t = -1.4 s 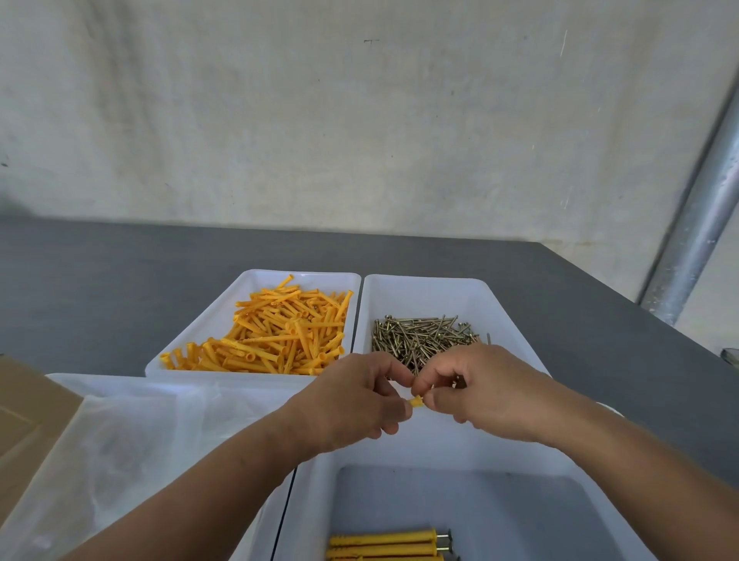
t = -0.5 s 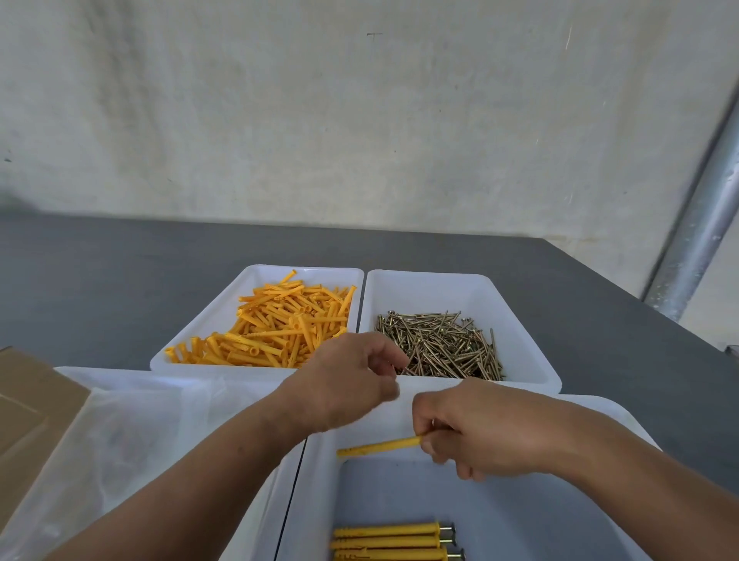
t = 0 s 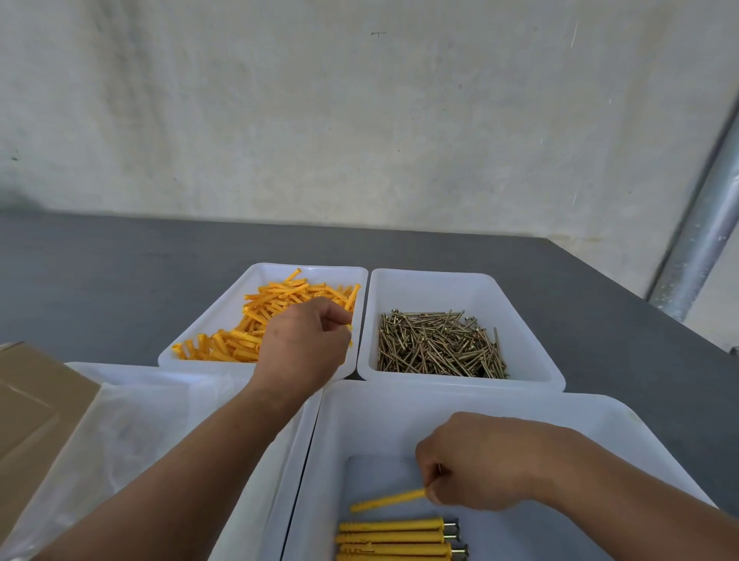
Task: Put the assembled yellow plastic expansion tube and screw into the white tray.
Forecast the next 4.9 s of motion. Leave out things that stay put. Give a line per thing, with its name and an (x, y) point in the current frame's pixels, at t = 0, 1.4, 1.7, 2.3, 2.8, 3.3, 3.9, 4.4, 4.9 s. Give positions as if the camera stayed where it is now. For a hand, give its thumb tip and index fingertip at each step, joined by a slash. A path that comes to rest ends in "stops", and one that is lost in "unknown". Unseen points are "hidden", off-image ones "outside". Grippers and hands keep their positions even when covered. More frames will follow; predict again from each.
yellow expansion tube: hidden hidden hidden hidden (325, 331) (305, 289) (331, 315) (346, 320) (347, 321)
metal screw: hidden hidden hidden hidden hidden (472, 337) (438, 316) (428, 322) (429, 321)
left hand: (337, 327)/(351, 317) (339, 340)/(326, 354) (336, 340)/(330, 351) (341, 333)/(325, 347) (322, 329)/(329, 325) (306, 288)/(313, 286) (308, 302)/(311, 300) (322, 305)/(330, 305) (324, 307)/(330, 307)
right hand: (428, 477)/(429, 480) (442, 345)/(452, 386) (442, 348)/(480, 396) (444, 346)/(483, 396) (481, 353)/(468, 353) (499, 319)/(488, 321) (477, 314)/(471, 305) (469, 316)/(460, 309) (471, 316)/(462, 307)

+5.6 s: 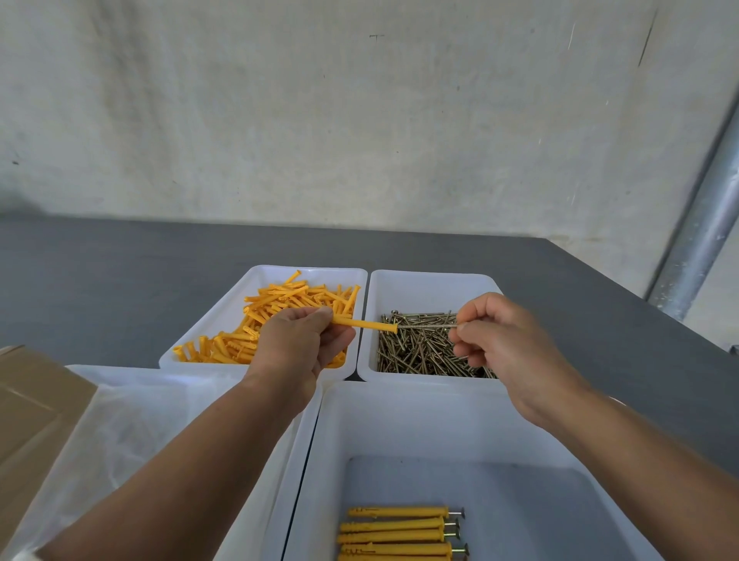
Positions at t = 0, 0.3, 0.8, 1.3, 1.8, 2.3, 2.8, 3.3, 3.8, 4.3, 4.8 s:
yellow expansion tube: (354, 323) (363, 327) (387, 346) (389, 456) (395, 495) (392, 502) stops
metal screw: (427, 326) (426, 338) (429, 365) hidden hidden hidden (447, 502) stops
left hand: (328, 309)/(334, 310) (335, 312)/(343, 313) (357, 321)/(361, 322) (350, 322)/(345, 320) (333, 320)/(330, 317) (323, 321)/(323, 314) (326, 341)/(322, 330) (329, 341)/(337, 331) (332, 342)/(341, 344) (332, 343)/(339, 353) (332, 346)/(339, 350)
right hand: (457, 333)/(454, 326) (451, 348)/(440, 331) (423, 367)/(411, 355) (435, 457)/(427, 456) (438, 479)/(430, 479) (446, 490)/(424, 490) (406, 424)/(421, 435) (426, 352)/(441, 390) (424, 351)/(436, 380) (425, 353)/(454, 378) (470, 356)/(443, 346)

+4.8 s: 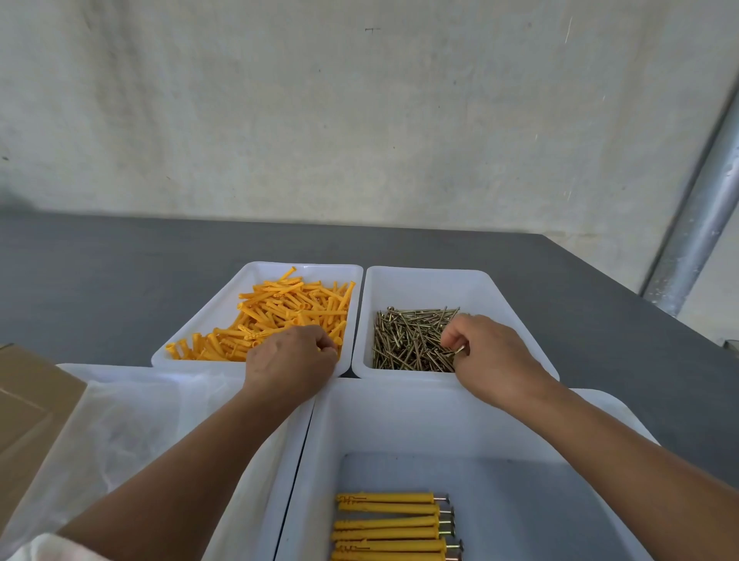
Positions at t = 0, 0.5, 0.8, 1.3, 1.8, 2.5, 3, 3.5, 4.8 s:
yellow expansion tube: hidden hidden hidden (331, 292) (379, 330) (383, 346) (393, 363) (398, 376) (383, 489)
metal screw: (457, 350) (443, 334) (443, 321) (456, 298) (413, 323) (405, 338) (412, 357) hidden hidden
left hand: (326, 342)/(333, 347) (319, 340)/(333, 349) (322, 309)/(337, 317) (345, 282)/(353, 294) (381, 336)/(391, 324) (388, 349)/(400, 333) (397, 367)/(399, 336) (401, 378)/(404, 337) (322, 336)/(326, 341)
right hand: (465, 352)/(438, 342) (442, 332)/(424, 330) (447, 322)/(428, 316) (453, 297)/(430, 274) (432, 320)/(416, 314) (425, 330)/(403, 328) (411, 347)/(395, 338) (397, 368)/(387, 366) (430, 466)/(421, 474)

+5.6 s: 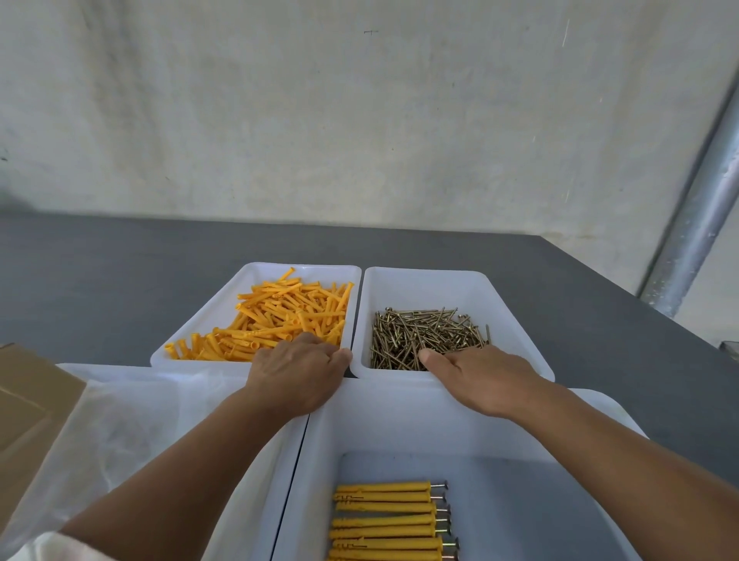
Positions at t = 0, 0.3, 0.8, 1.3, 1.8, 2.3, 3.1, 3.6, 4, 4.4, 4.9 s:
yellow expansion tube: hidden hidden hidden (341, 330) (357, 324) (366, 331) (380, 346) (390, 361) (392, 370) (378, 430) (383, 474)
metal screw: hidden hidden hidden (420, 348) (417, 320) (418, 315) (412, 338) hidden hidden hidden hidden
left hand: (343, 345)/(340, 361) (339, 340)/(338, 340) (330, 315)/(323, 295) (339, 318)/(338, 302) (343, 337)/(367, 310) (340, 341)/(373, 330) (350, 349)/(388, 343) (360, 353)/(395, 351) (365, 361)/(397, 361) (313, 324)/(341, 315) (309, 340)/(301, 336)
right hand: (421, 344)/(426, 374) (421, 348)/(435, 382) (423, 348)/(458, 389) (453, 341)/(424, 346) (448, 316)/(423, 311) (453, 307)/(431, 307) (429, 327)/(405, 326) (421, 360)/(377, 347) (398, 365)/(380, 357) (415, 414)/(391, 419) (429, 456)/(402, 458)

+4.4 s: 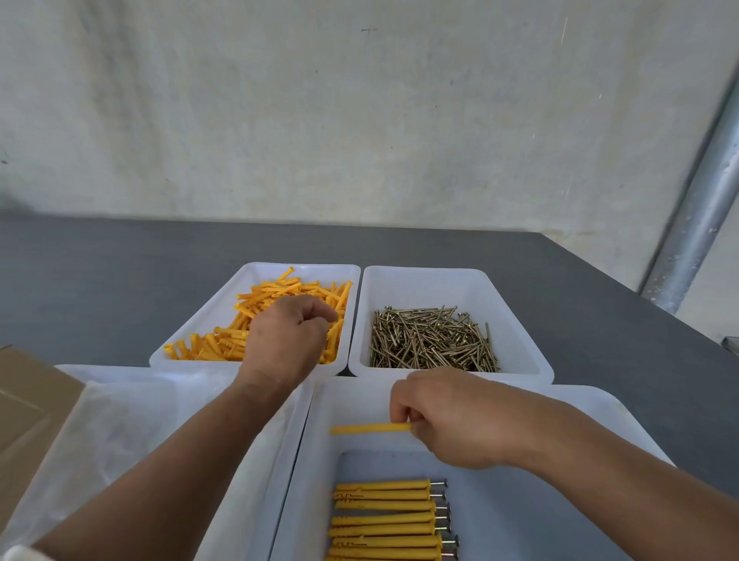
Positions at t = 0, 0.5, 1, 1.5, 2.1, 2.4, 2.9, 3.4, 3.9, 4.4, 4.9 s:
yellow expansion tube: (376, 428) (382, 472) (386, 476) stops
yellow expansion tube: hidden hidden hidden (310, 334) (349, 324) (353, 339) (352, 344) (333, 350) (357, 374) (363, 383) (367, 388)
metal screw: hidden hidden hidden hidden hidden hidden (422, 347) (434, 324) (439, 354) (440, 332) (440, 332)
left hand: (311, 322)/(339, 313) (308, 339)/(299, 335) (309, 340)/(304, 365) (303, 332)/(312, 317) (335, 296)/(341, 288) (340, 309)/(347, 303) (340, 314)/(346, 309) (349, 311)/(359, 308) (374, 349)/(399, 344) (383, 367)/(401, 353) (392, 376)/(409, 360)
right hand: (414, 412)/(390, 417) (428, 453)/(401, 456) (416, 353)/(414, 368) (418, 351)/(411, 362) (415, 354)/(397, 352) (417, 355)/(404, 358) (417, 350)/(403, 341) (435, 323)/(422, 295) (438, 331)/(433, 317) (459, 306)/(454, 294) (462, 306)/(457, 296)

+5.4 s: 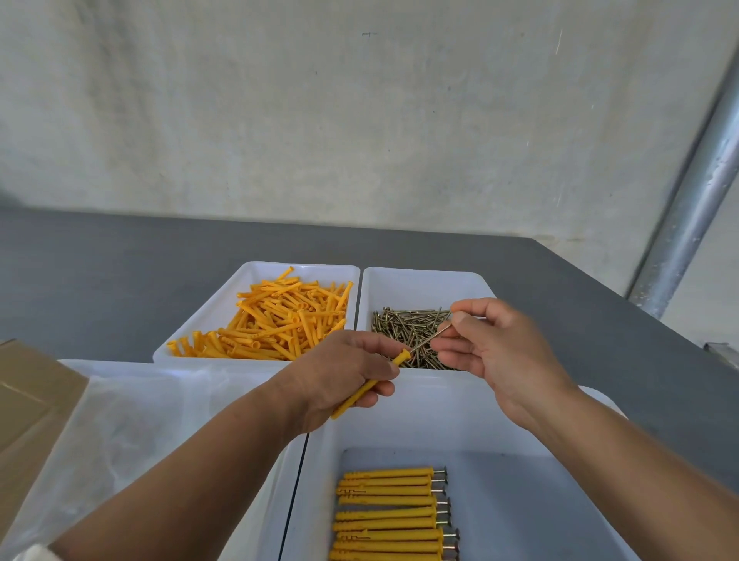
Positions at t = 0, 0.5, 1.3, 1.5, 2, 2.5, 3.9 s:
yellow expansion tube: (371, 384) (381, 375) (405, 371) (409, 381) (388, 456) (382, 463) (417, 473)
metal screw: (434, 335) (430, 345) (423, 365) hidden hidden hidden hidden
left hand: (394, 370)/(409, 355) (398, 366)/(406, 350) (401, 375)/(408, 353) (400, 381)/(410, 356) (400, 379)/(416, 366) (397, 405)/(419, 401) (390, 508)/(397, 466)
right hand: (453, 314)/(447, 307) (445, 332)/(435, 327) (424, 358)/(398, 349) (410, 378)/(399, 367) (427, 436)/(417, 441) (423, 443)/(406, 445) (451, 470)/(447, 466)

